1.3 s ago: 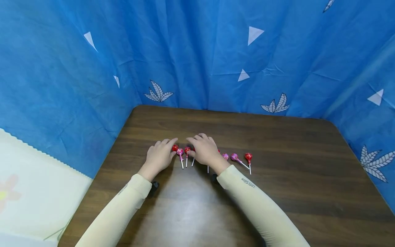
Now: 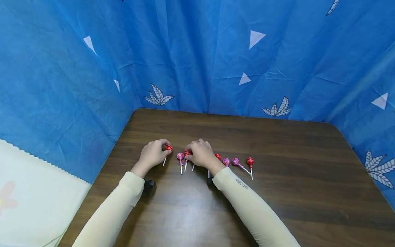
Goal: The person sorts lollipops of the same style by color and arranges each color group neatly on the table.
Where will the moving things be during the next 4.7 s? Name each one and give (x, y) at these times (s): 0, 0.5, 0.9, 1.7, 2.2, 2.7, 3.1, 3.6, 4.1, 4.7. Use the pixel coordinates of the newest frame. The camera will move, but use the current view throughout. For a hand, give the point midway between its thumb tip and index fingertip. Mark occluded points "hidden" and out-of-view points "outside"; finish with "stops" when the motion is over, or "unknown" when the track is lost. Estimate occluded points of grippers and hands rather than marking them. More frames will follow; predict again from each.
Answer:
red lollipop: (169, 149) (165, 137) (167, 139) stops
red lollipop: (187, 154) (187, 154) (187, 155) (188, 149) (187, 139) (187, 142) stops
left hand: (170, 149) (165, 137) (167, 138) (168, 139) (168, 139) (168, 138) (168, 137) (186, 138) (200, 154) (199, 157)
right hand: (183, 155) (183, 155) (183, 156) (185, 150) (185, 141) (185, 142) (194, 133) (212, 140) (214, 159) (213, 160)

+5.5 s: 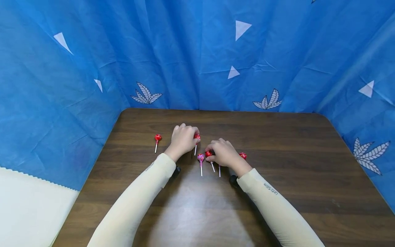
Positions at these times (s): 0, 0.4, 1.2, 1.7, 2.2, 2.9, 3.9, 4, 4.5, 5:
red lollipop: (209, 155) (208, 155) (208, 154) (216, 138) (214, 142) (209, 143) stops
left hand: (198, 139) (200, 141) (201, 141) (201, 141) (202, 141) (202, 140) (182, 146) (179, 149) (175, 156) (175, 157)
right hand: (205, 158) (205, 157) (205, 157) (213, 138) (213, 141) (213, 140) (241, 153) (241, 155) (242, 158) (243, 151)

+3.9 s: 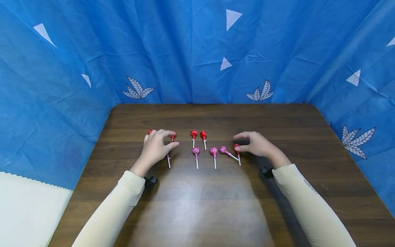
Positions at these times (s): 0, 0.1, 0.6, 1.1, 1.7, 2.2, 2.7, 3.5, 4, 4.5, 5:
red lollipop: (237, 148) (237, 148) (237, 149) (238, 142) (228, 129) (224, 132) stops
pink lollipop: hidden hidden (167, 150) (167, 150) (167, 150) (167, 151) (167, 150) (166, 150) (167, 150) (169, 152) (150, 158)
left hand: (176, 139) (173, 143) (170, 150) (170, 151) (170, 151) (170, 151) (170, 150) (170, 151) (170, 151) (171, 152) (152, 156)
right hand: (235, 144) (235, 146) (236, 150) (237, 142) (227, 128) (224, 131) (224, 132) (200, 138) (192, 152) stops

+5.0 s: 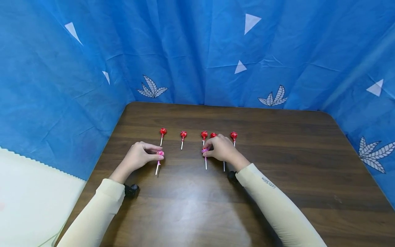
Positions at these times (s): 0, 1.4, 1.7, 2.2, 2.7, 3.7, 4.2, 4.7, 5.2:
pink lollipop: (205, 152) (193, 153) (181, 161) (175, 164) stops
left hand: (162, 153) (158, 160) (158, 160) (158, 160) (157, 159) (214, 150) (227, 154) (229, 155) (225, 155)
right hand: (202, 155) (191, 154) (178, 161) (172, 165) (170, 165) (230, 151) (230, 155) stops

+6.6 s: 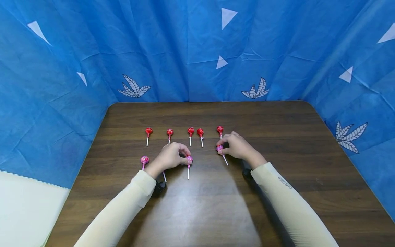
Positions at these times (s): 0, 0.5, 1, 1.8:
pink lollipop: (220, 149) (219, 149) (203, 154) (201, 159)
right hand: (217, 151) (216, 150) (201, 155) (199, 160)

